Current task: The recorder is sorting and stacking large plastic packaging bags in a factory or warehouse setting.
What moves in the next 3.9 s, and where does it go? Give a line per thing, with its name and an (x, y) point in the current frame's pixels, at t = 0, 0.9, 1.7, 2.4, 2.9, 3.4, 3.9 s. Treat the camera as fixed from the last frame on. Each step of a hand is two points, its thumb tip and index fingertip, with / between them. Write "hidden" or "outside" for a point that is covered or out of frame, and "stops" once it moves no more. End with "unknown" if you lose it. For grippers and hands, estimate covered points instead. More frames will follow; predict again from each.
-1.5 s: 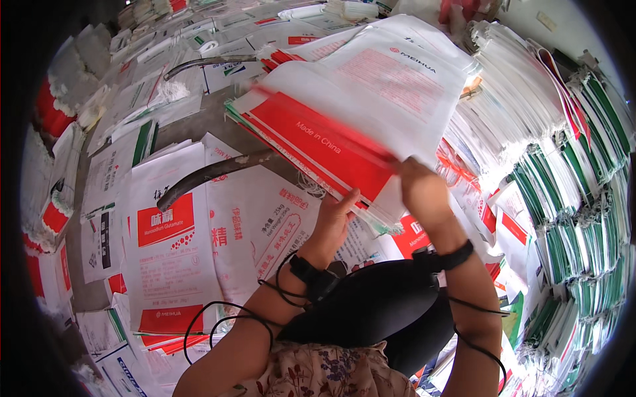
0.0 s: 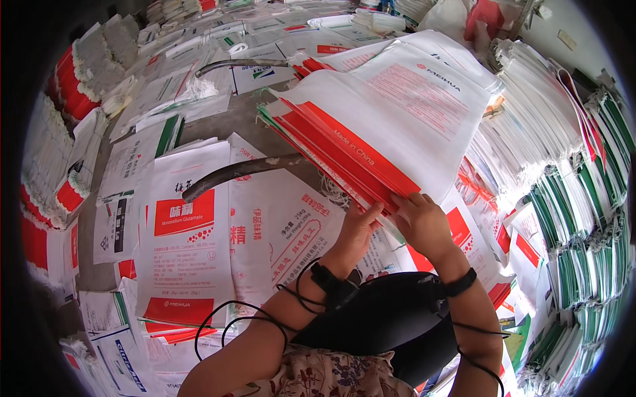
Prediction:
bunch of white and red MSG bags: (386, 121) (395, 123) (476, 66) (562, 259) (556, 330) (490, 331) (461, 318)
left hand: (381, 203)/(376, 189) (376, 201)/(373, 186) (333, 178)/(325, 162) (521, 130)/(519, 121) (474, 269)/(479, 253) (476, 280)/(481, 265) (447, 253)/(447, 242)
right hand: (397, 219)/(395, 198) (414, 214)/(399, 195) (531, 133)/(528, 120) (605, 316)/(612, 301) unknown

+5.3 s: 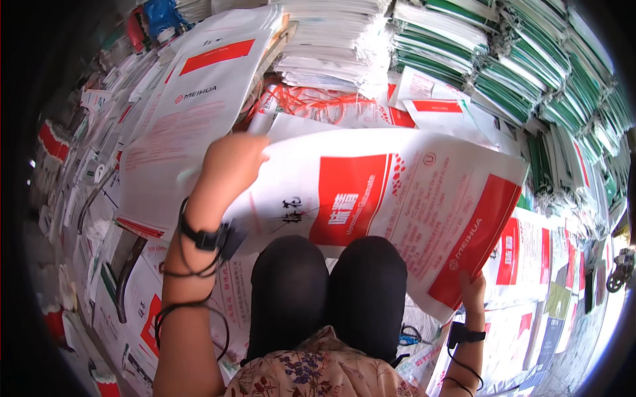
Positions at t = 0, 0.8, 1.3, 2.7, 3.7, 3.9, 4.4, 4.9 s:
bunch of white and red MSG bags: (383, 198) (364, 182) (349, 177) (346, 184) (334, 178) (318, 172) stops
short white MSG bag with red top stripe: (185, 119) (185, 119) (185, 119) (185, 119) (185, 119) (185, 119) (185, 119) (158, 156)
left hand: (265, 157)/(256, 153) (302, 229)/(302, 233) (301, 206)/(304, 209) (292, 227)/(296, 230) (296, 232)/(293, 239) (272, 223)/(279, 228) (158, 236)/(173, 224) (172, 234)/(171, 222)
right hand: (464, 271)/(466, 264) (448, 182)/(446, 180) (468, 184)/(464, 183) (424, 208)/(433, 191) (411, 240)/(414, 216) (420, 212)/(418, 196) (211, 220)/(196, 208) (189, 233)/(180, 212)

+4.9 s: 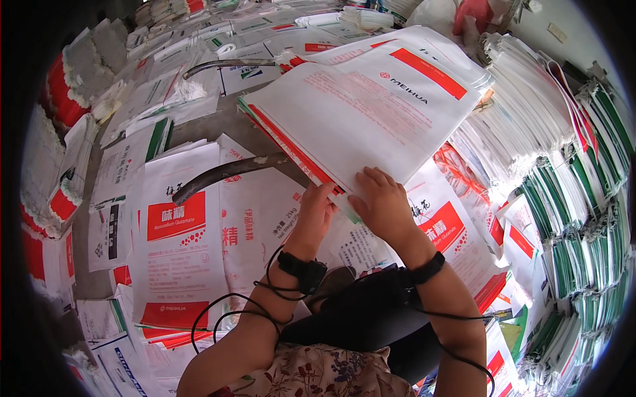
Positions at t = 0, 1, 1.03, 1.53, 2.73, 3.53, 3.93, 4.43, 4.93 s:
short white MSG bag with red top stripe: (370, 111) (373, 111) (372, 110) (390, 102) (384, 109) (371, 111) (380, 106) (387, 108) (401, 112)
left hand: (330, 182)/(335, 171) (342, 183)/(339, 170) (342, 183)/(339, 171) (341, 183)/(338, 172) (316, 183)/(337, 179) (341, 235)/(345, 235) (363, 249)/(369, 244) (321, 163)/(334, 157) (337, 130)/(340, 127)
right hand: (354, 200)/(361, 176) (360, 193)/(360, 172) (362, 192)/(360, 172) (389, 175)/(386, 147) (388, 189)/(382, 176) (390, 196)/(384, 184) (388, 191)/(384, 179) (397, 217)/(395, 193) (396, 224)/(400, 210)

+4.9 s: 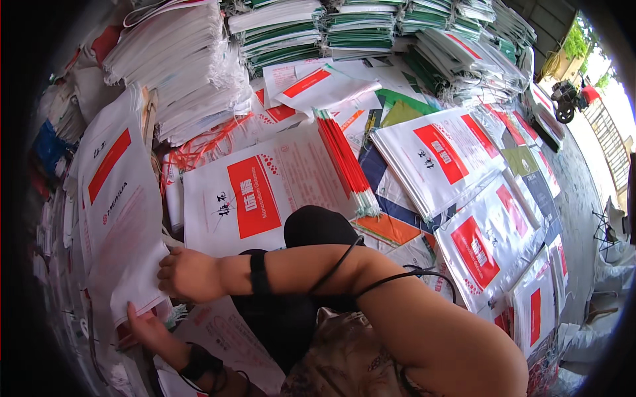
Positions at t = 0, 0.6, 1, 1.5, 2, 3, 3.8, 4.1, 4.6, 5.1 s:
short white MSG bag with red top stripe: (124, 218) (106, 255) (116, 258) (110, 229) (197, 95) (338, 166) (348, 174) (384, 154) (499, 223) (504, 269)
left hand: (125, 306)/(126, 296) (157, 287)/(146, 277) (194, 268)/(181, 258) (213, 258)/(193, 247) (218, 260)/(211, 245) (206, 258)/(206, 245) (197, 257)/(195, 246) stops
right hand: (181, 297)/(170, 291) (176, 298)/(150, 292) (173, 284)/(153, 272) (133, 253)/(128, 247) (304, 52)/(293, 55) (412, 156)/(400, 154) (406, 181)/(398, 183) (441, 150)/(439, 142) (510, 276)/(508, 270) (465, 286)/(463, 282)

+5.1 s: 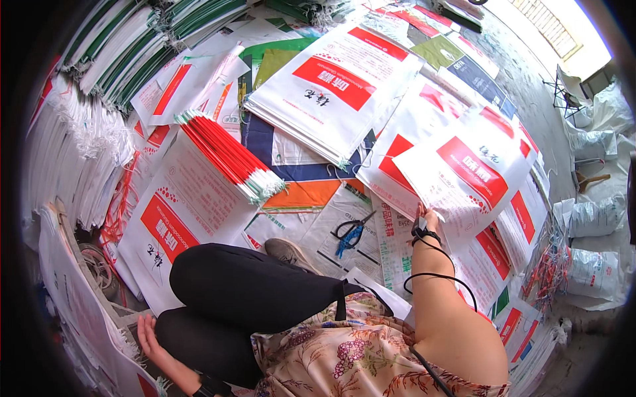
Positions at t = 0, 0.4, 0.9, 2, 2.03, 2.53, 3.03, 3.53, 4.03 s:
short white MSG bag with red top stripe: (467, 177) (443, 168) (430, 146) hidden hidden hidden hidden hidden hidden
white bag with red Made in China band: (79, 318) (79, 318) (79, 318) (79, 318) (79, 318) (79, 318) (123, 389) (113, 383) (123, 382)
left hand: (143, 327)/(140, 316) (144, 327)/(140, 316) (145, 329)/(142, 318) (177, 362)/(176, 351) (178, 369)/(178, 357) (166, 392)/(161, 382) stops
right hand: (428, 209)/(425, 205) (399, 213)/(399, 210) (409, 191)/(410, 185) (150, 172)/(151, 172) (131, 193)/(131, 192) (154, 376)/(150, 378) (164, 377)/(156, 376) (138, 381)/(137, 385) (157, 367)/(156, 376)

